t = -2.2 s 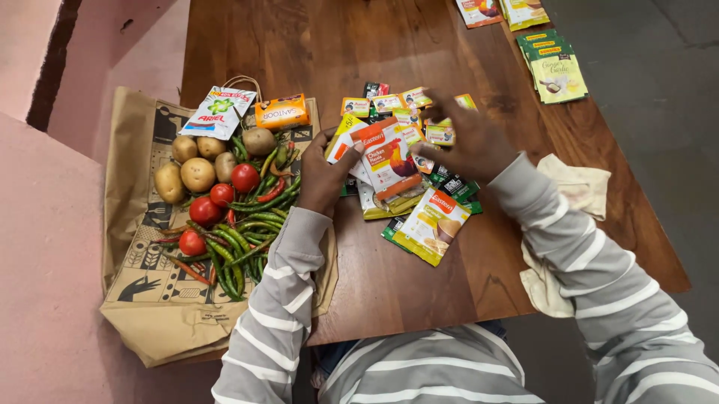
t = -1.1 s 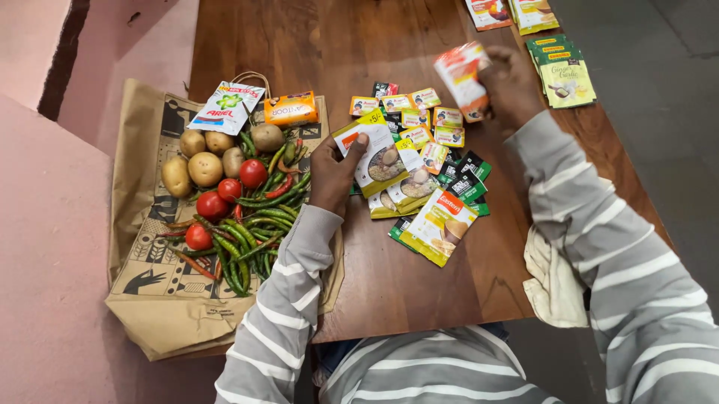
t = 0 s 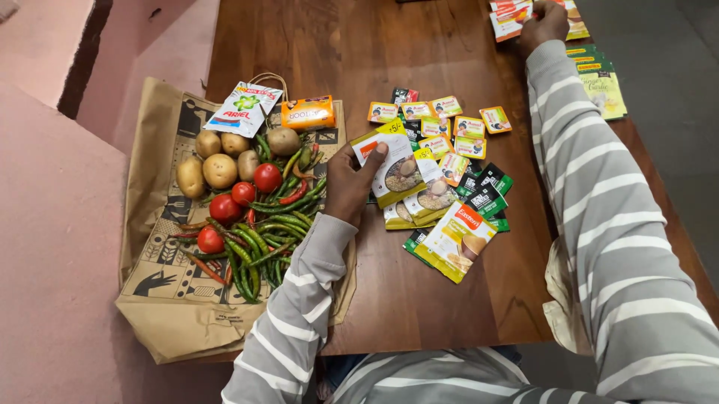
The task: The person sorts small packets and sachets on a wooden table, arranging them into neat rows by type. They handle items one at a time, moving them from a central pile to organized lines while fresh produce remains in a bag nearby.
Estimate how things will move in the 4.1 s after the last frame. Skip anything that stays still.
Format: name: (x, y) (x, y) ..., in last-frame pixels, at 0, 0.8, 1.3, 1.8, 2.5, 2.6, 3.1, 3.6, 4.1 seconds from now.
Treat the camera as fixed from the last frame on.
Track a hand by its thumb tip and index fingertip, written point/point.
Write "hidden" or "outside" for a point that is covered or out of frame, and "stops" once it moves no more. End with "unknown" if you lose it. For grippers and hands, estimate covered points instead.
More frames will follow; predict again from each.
white and yellow garam masala packet: (389, 164) (387, 164) (386, 163) (387, 163) (386, 159) (384, 160) (386, 162) (397, 154) (439, 101)
left hand: (384, 147)/(382, 138) (383, 147)/(381, 141) (383, 146)/(380, 138) (383, 146)/(380, 138) (354, 134)/(371, 143) (353, 134)/(370, 142) (360, 136)/(372, 142) (376, 142)/(382, 141) (382, 146)/(388, 144)
right hand: (527, 15)/(533, 7) (496, 42)/(522, 32) (497, 39)/(525, 32) (492, 38)/(521, 21) (461, 103)/(473, 120) (458, 113)/(472, 122) (413, 188)/(424, 136) (406, 194)/(414, 149) (440, 148)/(457, 106)

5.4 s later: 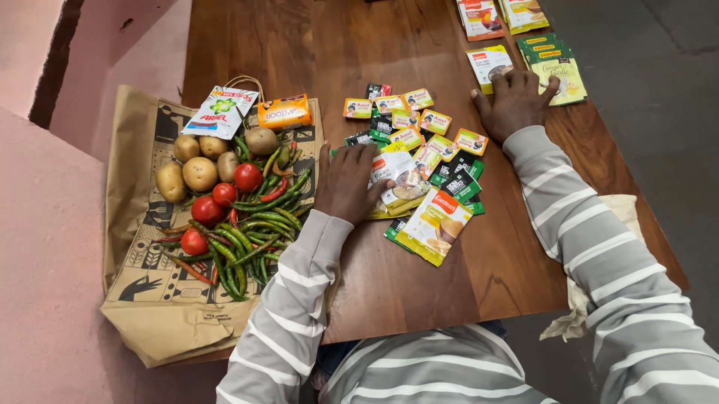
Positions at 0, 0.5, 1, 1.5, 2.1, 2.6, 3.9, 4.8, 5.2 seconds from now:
white and yellow garam masala packet: (399, 178) (395, 178) (375, 152) (375, 139) (415, 97) (474, 71) (497, 77) (498, 70) (498, 70)
white and yellow garam masala packet: (379, 210) (379, 210) (379, 210) (379, 210) (379, 210) (379, 210) (376, 187) (374, 147) (378, 146)
left hand: (390, 185)/(373, 146) (384, 183)/(375, 146) (369, 153)/(353, 131) (359, 136)/(356, 137) (382, 161)/(368, 138) (384, 187)/(362, 147) (368, 168)/(365, 150) (344, 138)/(340, 126) (352, 139)/(348, 127)
right hand: (476, 94)/(499, 80) (477, 92)/(504, 74) (428, 135)/(437, 94) (389, 192)/(387, 142) (418, 145)/(426, 106) (463, 107)/(480, 76) (483, 101)/(501, 86) (385, 193)/(389, 131) (384, 186)/(390, 136)

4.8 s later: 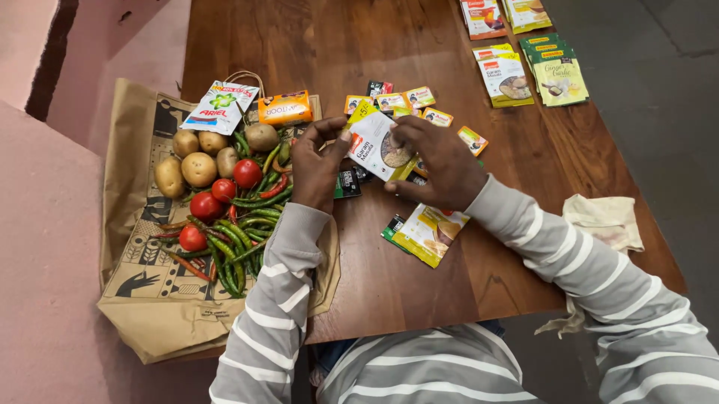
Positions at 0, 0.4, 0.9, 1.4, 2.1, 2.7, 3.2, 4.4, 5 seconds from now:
white and yellow garam masala packet: (380, 144) (383, 143) (430, 95) (510, 80) (504, 87) (510, 94) stops
small yellow Amul butter tub: (357, 104) (357, 104) (357, 104) (357, 104) (357, 104) (363, 103) (348, 88) (232, 57) (227, 45)
small yellow Amul butter tub: (392, 101) (392, 101) (392, 101) (392, 101) (392, 101) (392, 101) (391, 96) (381, 92) (369, 68)
left hand: (348, 135)/(345, 123) (357, 136)/(352, 124) (354, 131)/(355, 124) (354, 133)/(356, 128) (348, 131)/(351, 128) (364, 126)/(361, 109) (332, 97)/(334, 96) (218, 79)/(225, 73) (213, 72)/(215, 55)
right hand: (389, 190)/(395, 128) (388, 183)/(395, 132) (429, 132)/(444, 94) (496, 102)/(519, 73) (488, 102)/(516, 81) (430, 112)/(430, 92) (408, 106)/(401, 93) (376, 112)/(373, 89) (363, 85)/(368, 64)

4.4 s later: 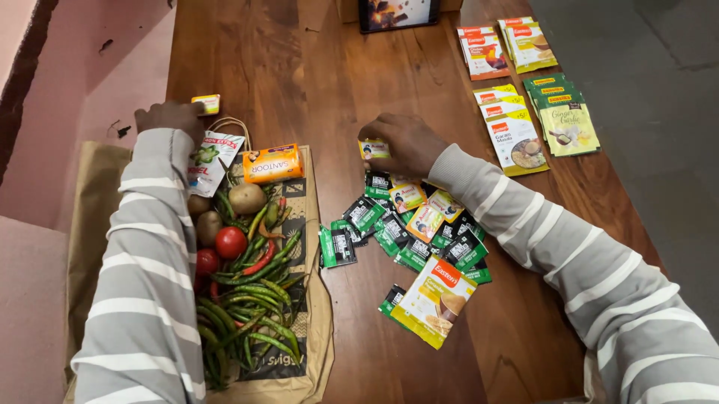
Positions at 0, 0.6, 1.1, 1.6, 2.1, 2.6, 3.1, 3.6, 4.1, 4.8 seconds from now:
small yellow Amul butter tub: (206, 104) (196, 92) (256, 85) (325, 109) stops
small yellow Amul butter tub: (374, 148) (359, 117) (357, 114) (364, 129) (351, 133) (360, 132) stops
white Ariel detergent sachet: (213, 163) (213, 163) (214, 161) (215, 160) (216, 158) (184, 102) (199, 105) (202, 101) (193, 88) (196, 90)
left hand: (193, 122)/(201, 113) (187, 116)/(188, 95) (261, 110)/(266, 105) (274, 118)/(270, 105) (227, 156)/(195, 142) (172, 85)/(167, 76) (197, 102)/(184, 90) (205, 129)/(208, 102) (217, 110)/(210, 92) (217, 112)/(210, 95)
right hand: (369, 166)/(365, 140) (353, 132)/(358, 109) (355, 128)/(357, 106) (353, 135)/(345, 110) (346, 146)/(334, 127) (353, 145)/(342, 125) stops

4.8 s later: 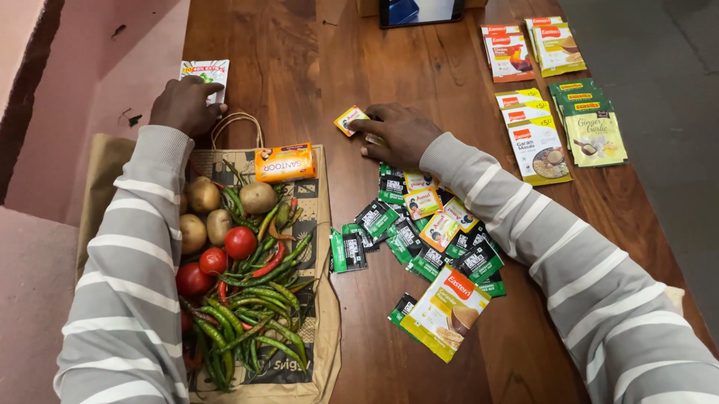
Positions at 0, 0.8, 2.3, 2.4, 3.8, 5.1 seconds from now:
small yellow Amul butter tub: (351, 121) (351, 121) (351, 121) (351, 121) (351, 121) (322, 69)
small yellow Amul butter tub: (373, 138) (379, 133) (380, 133) (379, 132) (380, 131) (398, 115)
orange Santoor soap bar: (284, 163) (297, 154) (273, 85) (269, 82) (262, 68) (258, 68)
left hand: (225, 108)/(219, 90) (292, 177)/(297, 139) (261, 89)/(252, 79) (255, 87)/(246, 77) (251, 87)/(263, 65) (324, 88)/(315, 58)
right hand: (363, 152)/(352, 124) (369, 144)/(365, 117) (371, 143)/(366, 117) (371, 144)/(366, 117) (369, 141)/(368, 111) (389, 120)/(393, 107)

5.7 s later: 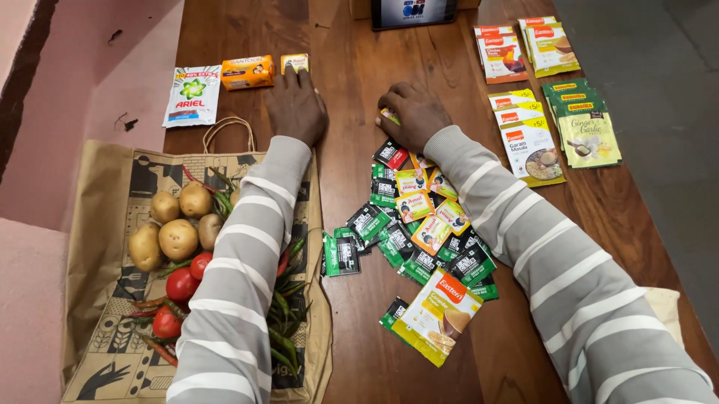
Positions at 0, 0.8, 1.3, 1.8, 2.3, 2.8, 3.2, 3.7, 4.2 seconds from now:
small yellow Amul butter tub: (389, 116) (389, 116) (398, 110) (387, 92) (344, 77) (322, 64) stops
left hand: (315, 94)/(300, 73) (315, 87)/(296, 66) (313, 86)/(298, 68) (363, 121)/(346, 103) (367, 123)/(345, 98) (369, 123)/(343, 102) (368, 121)/(344, 106) (368, 123)/(342, 103) (369, 121)/(348, 98)
right hand: (379, 121)/(384, 108) (380, 121)/(384, 108) (406, 129)/(401, 102) (385, 104)/(393, 92) (350, 87)/(344, 79) (343, 90)/(326, 67) (340, 86)/(321, 64) (340, 85)/(324, 64) (366, 94)/(361, 75)

